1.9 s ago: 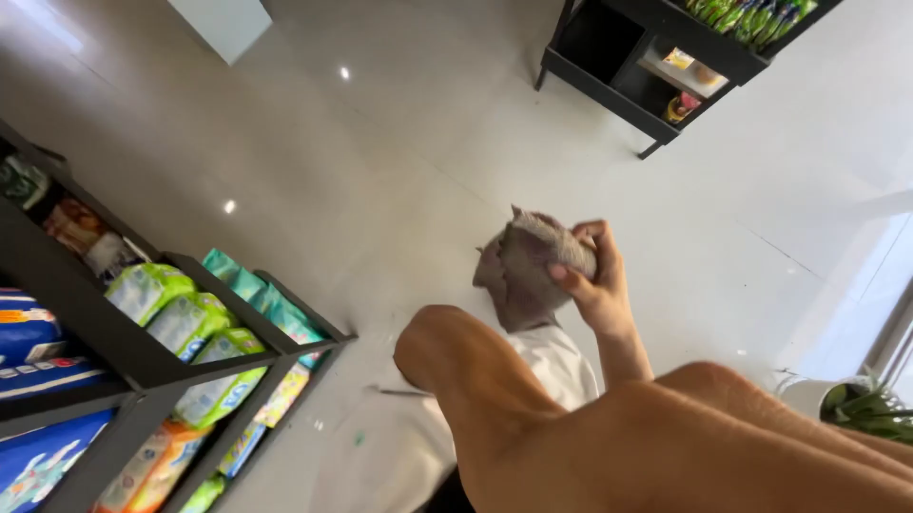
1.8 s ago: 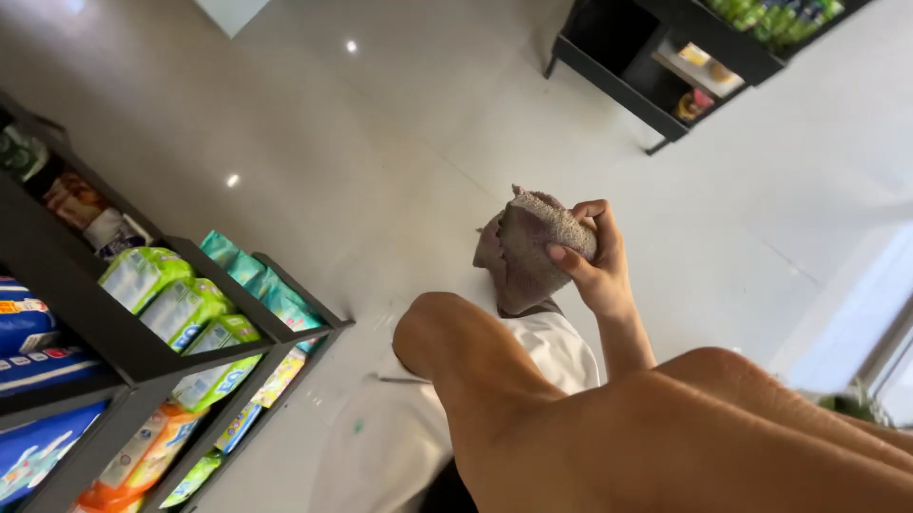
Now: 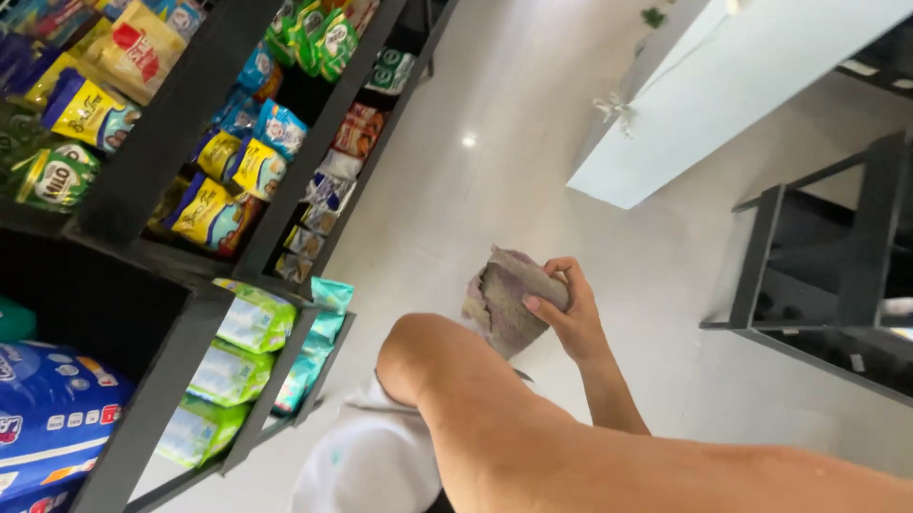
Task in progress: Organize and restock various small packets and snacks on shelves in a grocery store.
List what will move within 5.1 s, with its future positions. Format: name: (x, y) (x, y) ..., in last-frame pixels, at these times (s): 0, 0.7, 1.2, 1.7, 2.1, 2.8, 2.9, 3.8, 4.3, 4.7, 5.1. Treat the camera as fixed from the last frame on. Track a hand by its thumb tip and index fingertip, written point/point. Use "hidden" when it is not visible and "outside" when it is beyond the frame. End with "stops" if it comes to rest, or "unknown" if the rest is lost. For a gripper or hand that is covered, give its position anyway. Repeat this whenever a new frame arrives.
gray cleaning cloth: (512, 299) (469, 151) (508, 81) (506, 69) (557, 27) outside outside outside outside outside outside
left hand: (672, 474)/(708, 475) (529, 83)/(555, 68) outside outside outside outside outside outside (322, 6)/outside outside outside
right hand: (527, 300)/(545, 275) (481, 144)/(496, 125) (519, 77)/(535, 58) (517, 68)/(527, 46) (566, 21)/(572, 3) outside outside outside outside outside outside

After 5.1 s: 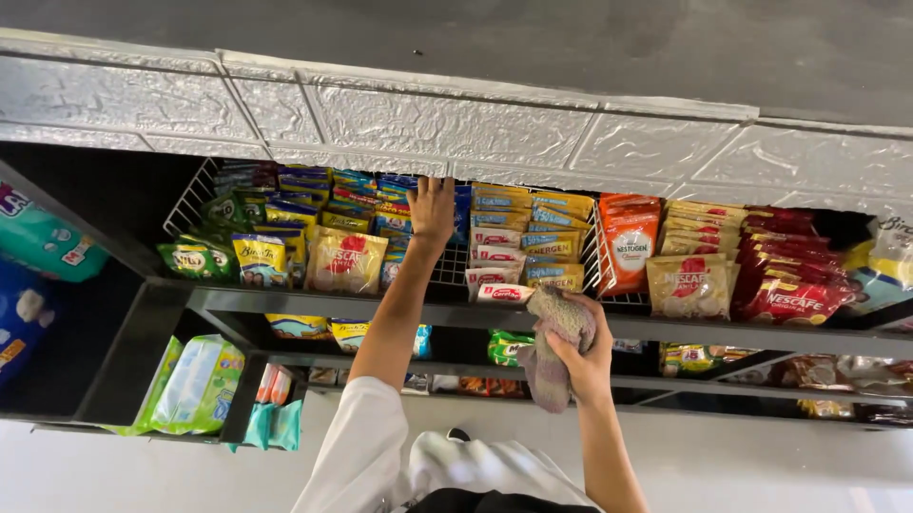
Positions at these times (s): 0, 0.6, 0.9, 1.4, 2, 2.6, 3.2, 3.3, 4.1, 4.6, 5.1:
gray cleaning cloth: (556, 342) (574, 441) (565, 458) (635, 471) outside outside outside outside outside outside outside
left hand: (445, 205)/(447, 182) (448, 218)/(453, 212) (449, 239)/(458, 200) (469, 250)/(456, 213) outside outside outside outside outside outside outside
right hand: (549, 335)/(566, 298) (570, 433)/(587, 390) (552, 453)/(567, 407) (625, 463)/(638, 420) outside outside outside outside outside outside outside

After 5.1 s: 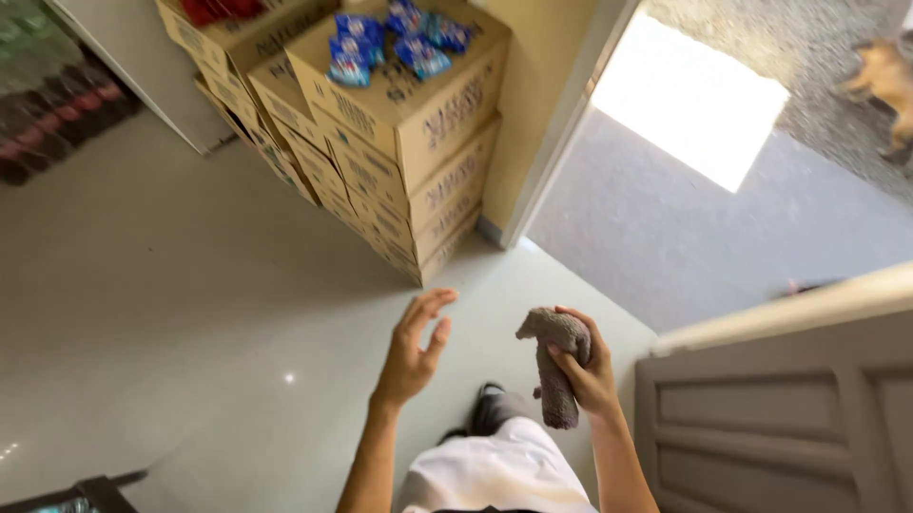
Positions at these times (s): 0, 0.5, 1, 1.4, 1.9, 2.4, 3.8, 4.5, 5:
gray cleaning cloth: (556, 359) (484, 112) (434, 44) (433, 47) (410, 84) (424, 188) (435, 179) (445, 221) (400, 132)
blue Bear Brand milk sachet: (422, 56) (422, 56) (412, 69) (410, 63) (391, 101) (460, 197) (484, 204) (488, 215) (462, 178)
left hand: (446, 318)/(451, 296) (422, 92)/(417, 81) (412, 50)/(377, 41) (404, 53)/(401, 52) (404, 94)/(380, 93) (479, 208)/(412, 223) (484, 200)/(445, 216) (489, 214)/(421, 235) (467, 163)/(436, 187)
right hand: (547, 348)/(553, 312) (478, 108)/(480, 81) (426, 38)/(427, 15) (430, 45)/(424, 22) (404, 76)/(381, 60) (442, 206)/(420, 194) (433, 165)/(405, 173) (453, 217)/(422, 215) (398, 125)/(372, 128)

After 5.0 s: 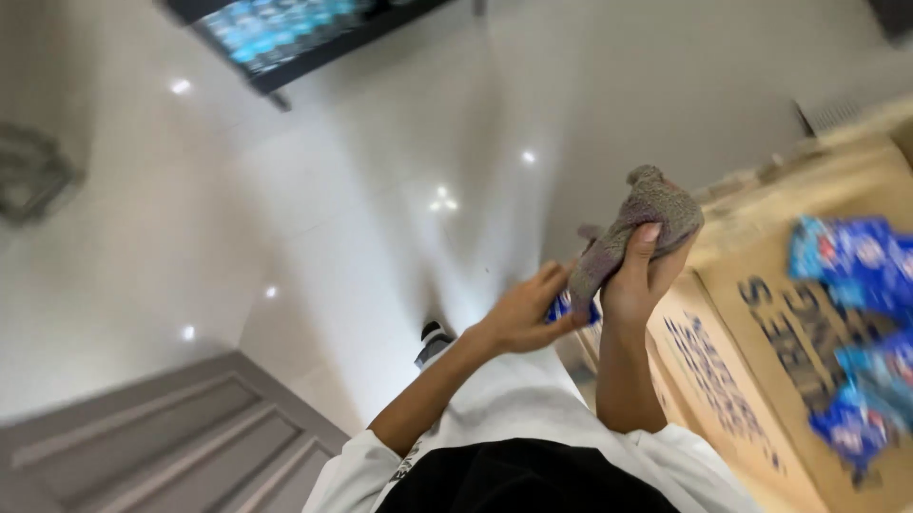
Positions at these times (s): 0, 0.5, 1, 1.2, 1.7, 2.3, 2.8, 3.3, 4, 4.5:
gray cleaning cloth: (638, 228) (804, 442) (841, 444) (839, 423) (734, 289) (723, 264) (807, 350) (754, 315) (870, 411) (793, 386)
blue Bear Brand milk sachet: (569, 308) (715, 312) (784, 310) (784, 310) (784, 310) (784, 310) (784, 310) (784, 310) (784, 310) (755, 318)
blue Bear Brand milk sachet: (836, 249) (836, 249) (836, 249) (857, 228) (727, 254) (681, 263) (709, 313) (694, 314) (779, 343) (771, 311)
left hand: (583, 319)/(577, 278) (706, 343)/(742, 283) (800, 334)/(867, 306) (845, 225)/(838, 184) (709, 277)/(712, 234) (678, 301)/(703, 270) (704, 315)/(730, 290) (715, 260)/(765, 291) (791, 383)/(803, 329) (757, 331)/(758, 272)
right hand: (644, 222)/(659, 194) (832, 448)/(849, 442) (866, 450)/(881, 441) (858, 426)/(880, 419) (724, 291)/(779, 275) (747, 275)/(771, 282) (859, 346)/(870, 337) (690, 302)/(751, 291) (896, 409)/outside (826, 384)/(839, 381)

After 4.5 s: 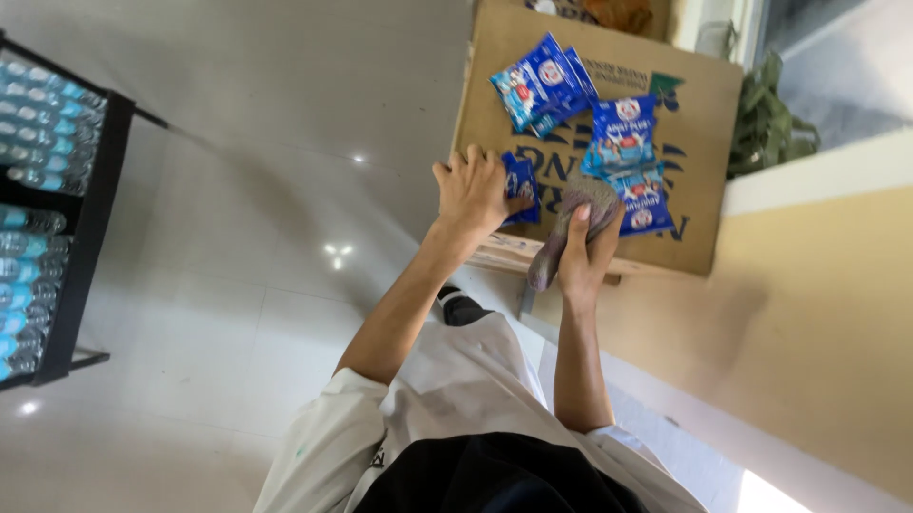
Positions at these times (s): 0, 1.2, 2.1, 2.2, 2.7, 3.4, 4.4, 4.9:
gray cleaning cloth: (576, 224) outside outside outside outside outside outside outside
blue Bear Brand milk sachet: (522, 192) outside outside outside outside outside outside outside
blue Bear Brand milk sachet: (516, 187) outside outside outside outside outside outside outside
left hand: (528, 204)/(489, 162) outside outside outside outside outside outside outside
right hand: (586, 206)/(598, 188) outside outside outside outside outside outside outside

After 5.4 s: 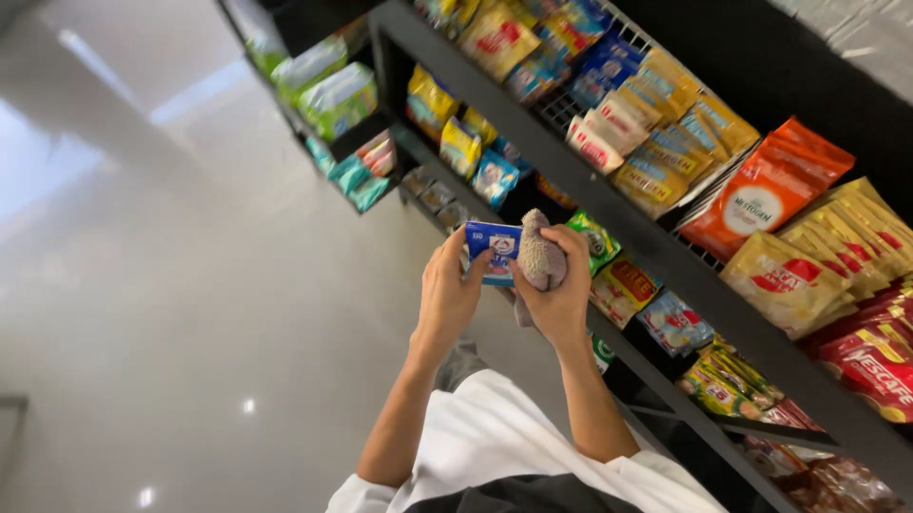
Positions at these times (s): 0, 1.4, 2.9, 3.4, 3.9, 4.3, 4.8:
gray cleaning cloth: (539, 262) (548, 161) outside outside outside outside outside
blue Bear Brand milk sachet: (494, 254) (578, 109) hidden hidden hidden hidden hidden
blue Bear Brand milk sachet: (492, 252) (576, 111) hidden hidden hidden hidden hidden
left hand: (485, 252)/(468, 224) (570, 128)/(594, 113) outside outside outside outside unknown
right hand: (512, 266)/(544, 235) (530, 152)/(576, 143) outside outside outside outside unknown

